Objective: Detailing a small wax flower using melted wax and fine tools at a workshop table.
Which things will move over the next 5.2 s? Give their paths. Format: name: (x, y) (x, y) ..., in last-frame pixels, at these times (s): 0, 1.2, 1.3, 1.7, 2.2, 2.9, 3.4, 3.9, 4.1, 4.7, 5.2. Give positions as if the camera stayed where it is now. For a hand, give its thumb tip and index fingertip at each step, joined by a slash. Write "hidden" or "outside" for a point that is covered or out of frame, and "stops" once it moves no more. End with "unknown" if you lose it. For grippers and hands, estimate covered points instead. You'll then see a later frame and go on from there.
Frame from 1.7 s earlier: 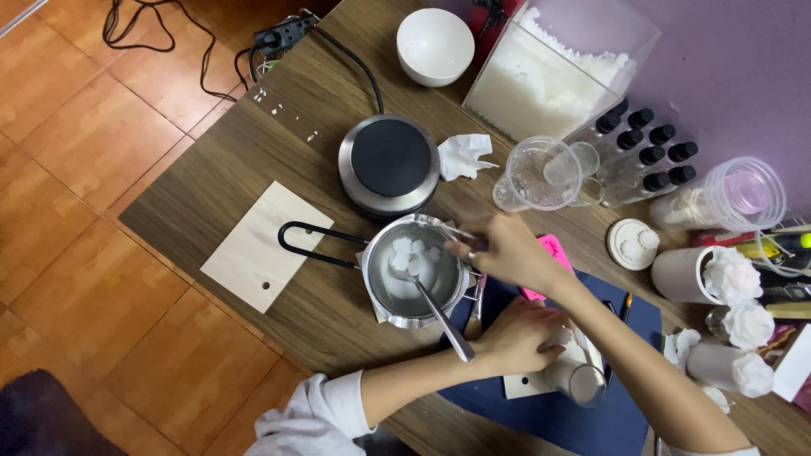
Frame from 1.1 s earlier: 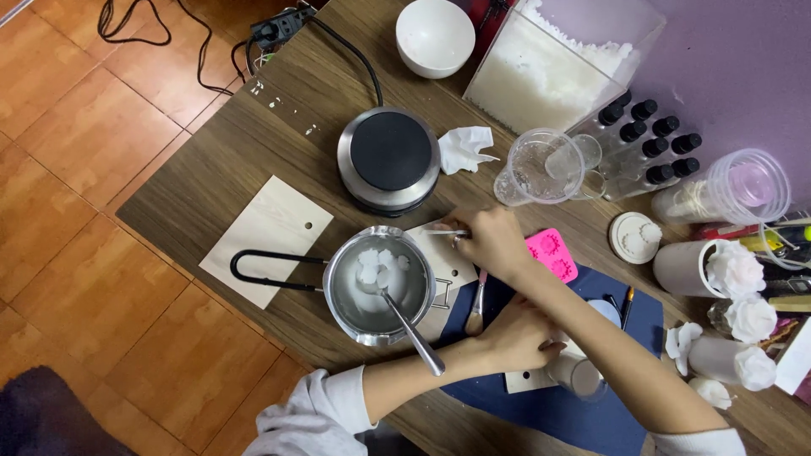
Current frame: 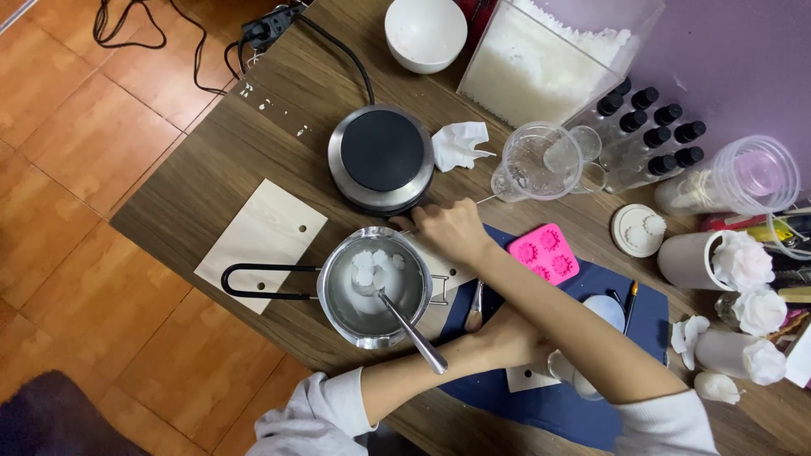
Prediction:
thin metal sculpting tool: (446, 217) (453, 215) (449, 215) (452, 212) (433, 212) (426, 217) (461, 193) stops
left hand: (566, 342)/(549, 338) (563, 330)/(553, 328) (563, 323)/(558, 327) (562, 329)/(555, 322) (564, 333)/(560, 320) (552, 326)/(550, 315) (559, 335)/(555, 316) (560, 332)/(554, 316) stops
right hand: (420, 227)/(422, 220) (438, 217)/(432, 218) (430, 222)/(426, 222) (434, 221)/(431, 216) (414, 219)/(410, 219) (417, 228)/(436, 226) (455, 200)/(460, 203) (462, 202)/(466, 203) (462, 202)/(457, 195) (465, 202)/(448, 185) (474, 205)/(448, 184)

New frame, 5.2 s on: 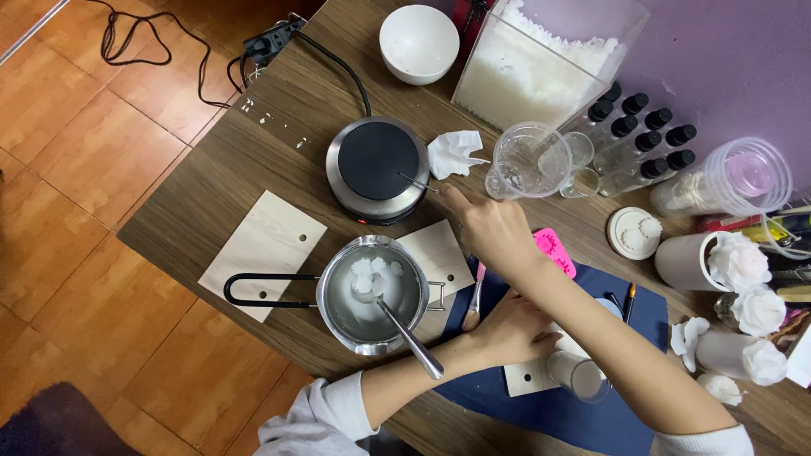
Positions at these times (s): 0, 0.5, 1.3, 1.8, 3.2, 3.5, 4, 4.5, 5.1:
left hand: (563, 334)/(552, 321) (564, 335)/(553, 320) (562, 336)/(557, 317) (562, 334)/(557, 316) (559, 323)/(536, 332) (560, 323)/(539, 327) (553, 325)/(543, 323) (555, 325)/(548, 323) (557, 324)/(552, 313)
right hand: (473, 214)/(447, 193) (471, 218)/(456, 205) (468, 218)/(443, 192) (463, 214)/(440, 192) (469, 211)/(434, 182) stops

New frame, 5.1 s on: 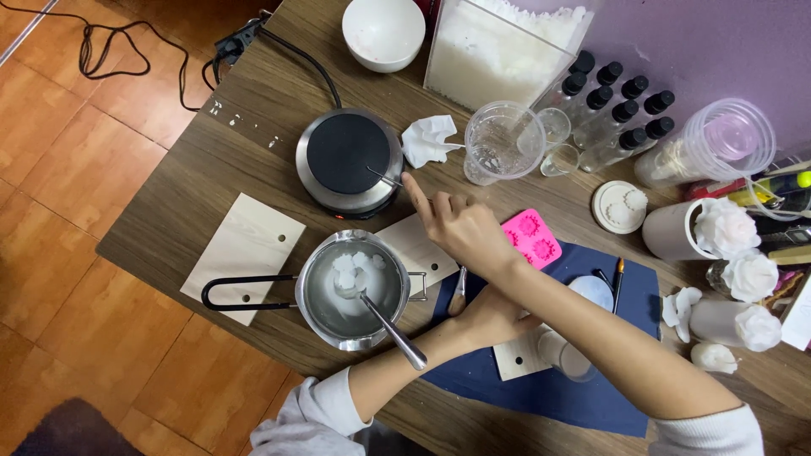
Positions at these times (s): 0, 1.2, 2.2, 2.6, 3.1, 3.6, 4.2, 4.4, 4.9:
left hand: (546, 307)/(541, 296) (546, 310)/(533, 311) (559, 319)/(550, 312) (564, 324)/(558, 304) (565, 326)/(560, 291) (556, 312)/(546, 294) (549, 309)/(537, 298) stops
right hand: (448, 204)/(405, 177) (445, 217)/(413, 171) (440, 211)/(420, 168) (432, 210)/(417, 174) (430, 204)/(414, 187) (435, 213)/(416, 191) (442, 212)/(416, 184) (439, 209)/(415, 183) (434, 204)/(412, 179)

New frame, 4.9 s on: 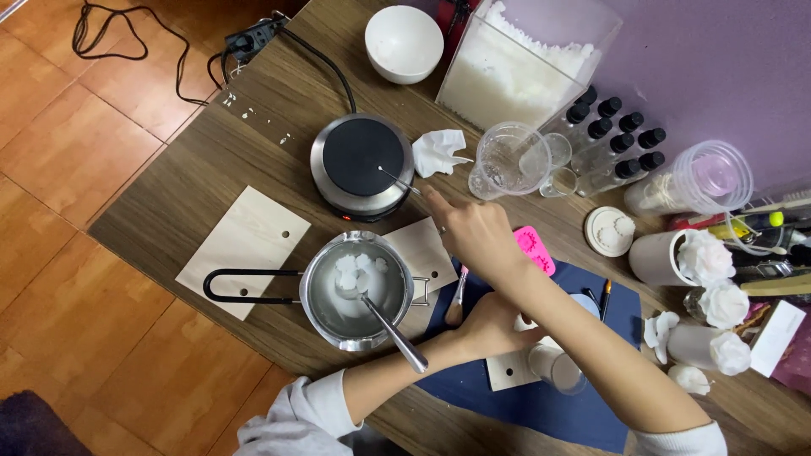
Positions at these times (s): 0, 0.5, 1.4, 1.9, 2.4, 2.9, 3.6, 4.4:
left hand: (548, 327)/(539, 311) (546, 327)/(536, 312) (550, 325)/(534, 318) (549, 324)/(535, 317) (548, 328)/(541, 308) (549, 331)/(543, 294) stops

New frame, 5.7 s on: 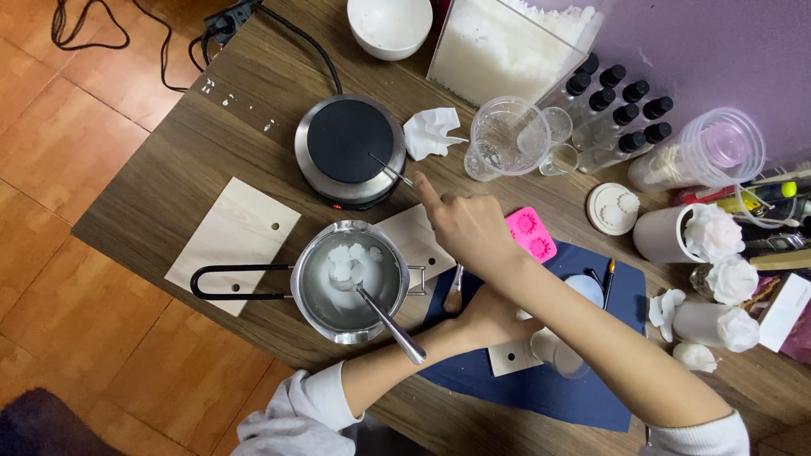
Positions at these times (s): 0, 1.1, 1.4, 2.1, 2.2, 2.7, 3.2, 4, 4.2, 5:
thin metal sculpting tool: (426, 195) (396, 297) (375, 295) (418, 199) (420, 200) (420, 203) (419, 210) (420, 213) stops
steel melting pot with black handle: (350, 281) (317, 305) (305, 312) stops
left hand: (551, 317)/(543, 278) (557, 331)/(562, 294) (555, 330)/(558, 294) (554, 320)/(543, 300) (549, 326)/(543, 300) (558, 326)/(547, 290) (568, 320)/(546, 284) (549, 322)/(542, 304) stops
right hand: (445, 215)/(419, 173) (388, 297)/(376, 285) (378, 303)/(361, 289) (438, 215)/(427, 204) (439, 214)/(428, 204) (444, 221)/(417, 183) (438, 224)/(414, 184) (424, 219)/(422, 224) (421, 217)/(398, 211) (415, 210)/(410, 228)

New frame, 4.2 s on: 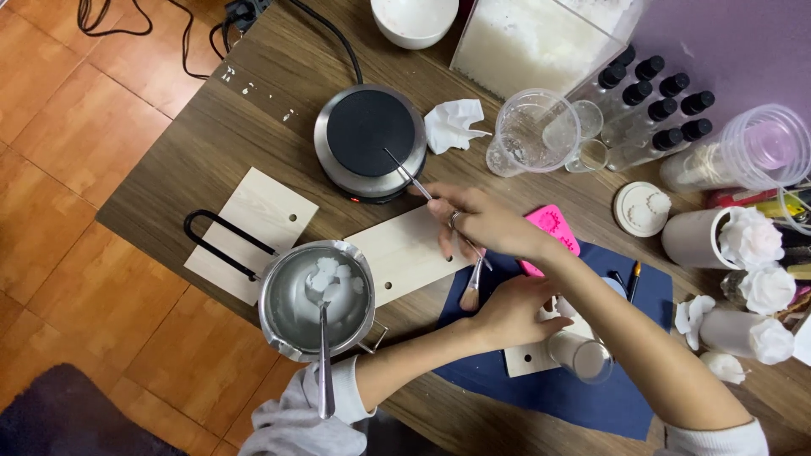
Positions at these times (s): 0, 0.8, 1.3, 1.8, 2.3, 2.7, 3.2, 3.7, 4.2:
thin metal sculpting tool: (438, 208) (436, 209) (435, 208) (436, 208) (439, 192) stops
left hand: (568, 320)/(565, 296) (567, 320)/(564, 299) (566, 320)/(559, 302) (565, 320)/(557, 304) (563, 315)/(554, 306) (571, 319)/(559, 290) (575, 321)/(558, 274) stops
right hand: (437, 208)/(414, 200) (431, 200)/(426, 218) (431, 202)/(419, 219) (430, 203)/(423, 225) (439, 197)/(451, 197) (452, 201)/(455, 206) (467, 212)/(454, 201) (473, 213)/(446, 187) (472, 212)/(446, 184)

